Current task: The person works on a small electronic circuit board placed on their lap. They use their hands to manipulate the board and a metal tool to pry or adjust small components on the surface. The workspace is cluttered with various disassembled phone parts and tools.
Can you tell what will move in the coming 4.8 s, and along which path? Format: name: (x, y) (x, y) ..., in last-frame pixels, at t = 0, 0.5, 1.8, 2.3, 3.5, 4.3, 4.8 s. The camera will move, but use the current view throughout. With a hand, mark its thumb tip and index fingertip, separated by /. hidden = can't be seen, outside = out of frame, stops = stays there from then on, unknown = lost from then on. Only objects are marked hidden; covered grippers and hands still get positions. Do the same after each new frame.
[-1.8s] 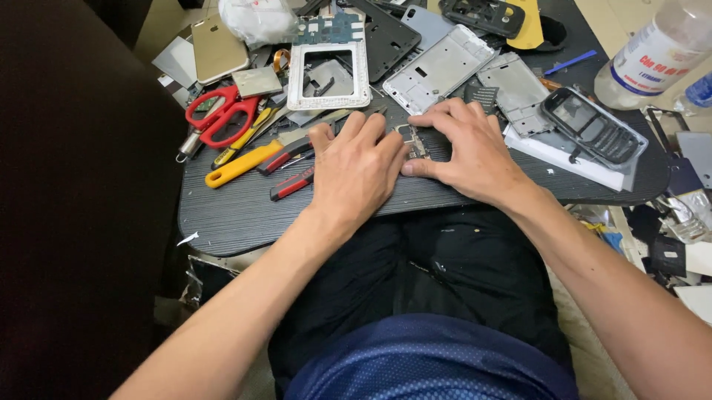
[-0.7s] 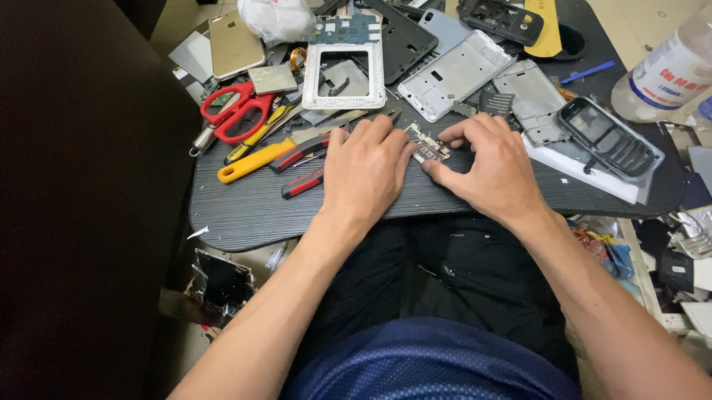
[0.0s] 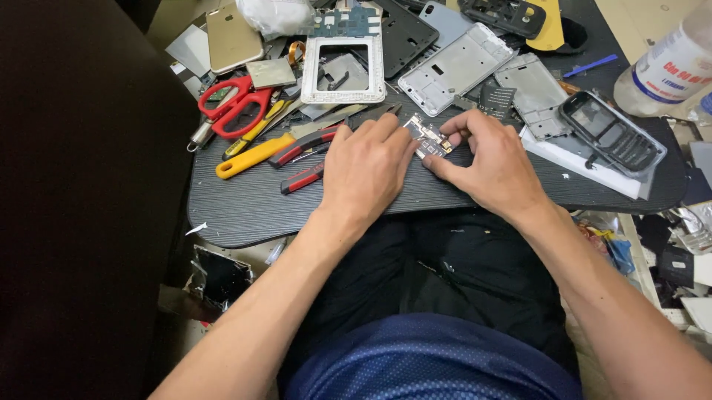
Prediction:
left hand: (415, 137)/(403, 144) (414, 139)/(403, 144) (375, 140)/(363, 142) (424, 154)/(418, 161) (414, 151)/(411, 156) stops
right hand: (431, 163)/(447, 134) (430, 163)/(446, 133) (433, 148)/(446, 126) (439, 154)/(445, 142) (448, 145)/(432, 136) (442, 143)/(441, 158) (441, 153)/(447, 143)

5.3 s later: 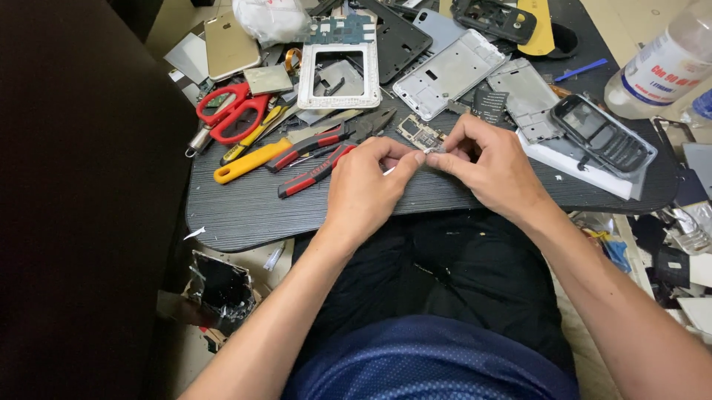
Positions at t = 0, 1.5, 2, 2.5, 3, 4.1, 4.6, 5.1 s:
left hand: (416, 160)/(412, 160) (407, 134)/(394, 137) (407, 138)/(394, 140) (403, 139)/(388, 143) (401, 141)/(387, 144) (409, 142)/(401, 145) (406, 142)/(398, 144) (398, 142)/(384, 142)
right hand: (433, 161)/(444, 154) (425, 148)/(440, 135) (425, 148)/(441, 134) (423, 149)/(439, 133) (421, 153)/(435, 134) stops

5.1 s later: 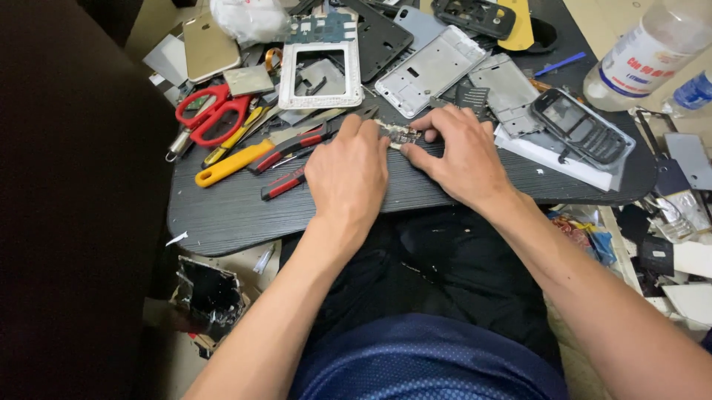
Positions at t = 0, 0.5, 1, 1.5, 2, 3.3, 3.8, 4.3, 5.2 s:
small phone circuit board: (397, 136) (397, 135) (399, 135) (396, 133) (397, 135) (400, 148) (400, 154) stops
left hand: (381, 142)/(367, 143) (382, 148)/(366, 153) (378, 149)/(365, 150) (387, 156)/(377, 157) (387, 142)/(374, 147) (378, 154)/(365, 154) (375, 156)/(364, 165) stops
right hand: (404, 148)/(413, 129) (405, 148)/(412, 130) (404, 149)/(415, 130) (404, 148)/(414, 130) (405, 148)/(412, 129) (396, 169)/(403, 126) (399, 176)/(395, 129) stops

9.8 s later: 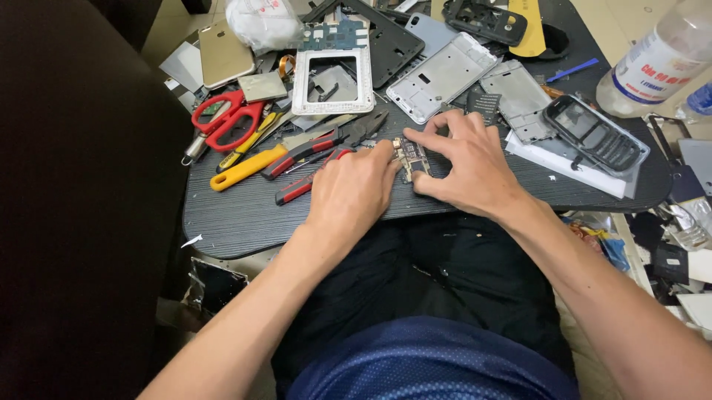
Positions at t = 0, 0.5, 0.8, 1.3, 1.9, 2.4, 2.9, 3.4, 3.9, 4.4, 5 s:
thin metal tweezers: hidden hidden hidden hidden hidden hidden (381, 155) (396, 153) (392, 148) hidden hidden
left hand: (388, 164)/(383, 167) (391, 162)/(383, 166) (391, 160)/(383, 165) (389, 160)/(383, 164) (390, 162)/(384, 166) (389, 163)/(384, 167) (394, 157)/(376, 156) (397, 162)/(387, 155) (400, 150)/(390, 146) (399, 139)/(376, 145) (401, 144)/(379, 151)
right hand: (414, 179)/(406, 133) (413, 180)/(406, 134) (413, 180)/(406, 134) (413, 180)/(405, 133) (413, 180)/(405, 134) (413, 180)/(404, 131) (407, 165)/(402, 126) (417, 155)/(413, 145) (421, 152)/(420, 153) (396, 178)/(411, 134) (396, 181)/(410, 134)

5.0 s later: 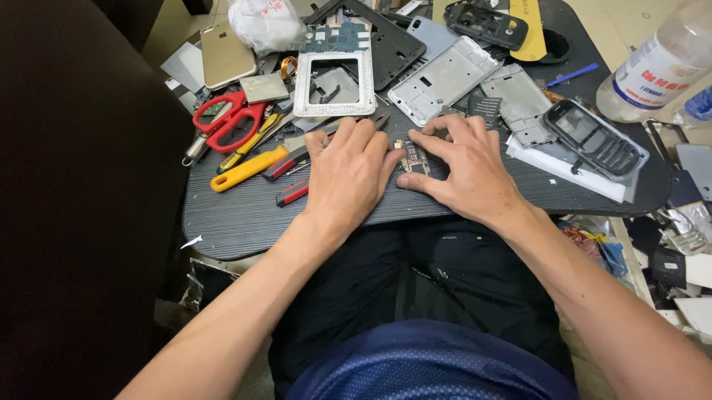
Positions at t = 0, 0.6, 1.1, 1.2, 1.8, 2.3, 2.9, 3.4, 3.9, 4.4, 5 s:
small phone circuit board: (414, 159) (414, 160) (414, 158) (414, 159) (412, 160) (413, 159) (415, 160) (415, 161) (424, 157) (429, 157) (411, 163)
thin metal tweezers: hidden hidden hidden hidden hidden hidden hidden (390, 140) (390, 148) (392, 148) (376, 157)
left hand: (403, 146)/(380, 152) (401, 141)/(379, 148) (402, 141)/(379, 149) (400, 144)/(378, 150) (404, 138)/(381, 146) (403, 135)/(378, 146) (403, 134)/(379, 143) (408, 144)/(384, 132) (403, 146)/(382, 146) (403, 148)/(384, 149) (367, 157)/(362, 155)
right hand: (397, 182)/(412, 136) (397, 182)/(410, 136) (397, 181)/(409, 137) (397, 182)/(412, 136) (396, 181)/(410, 136) (394, 181)/(410, 134) (397, 179)/(411, 134) (418, 160)/(416, 135) (413, 163)/(423, 133) (410, 164)/(420, 135) (394, 109)/(388, 102)

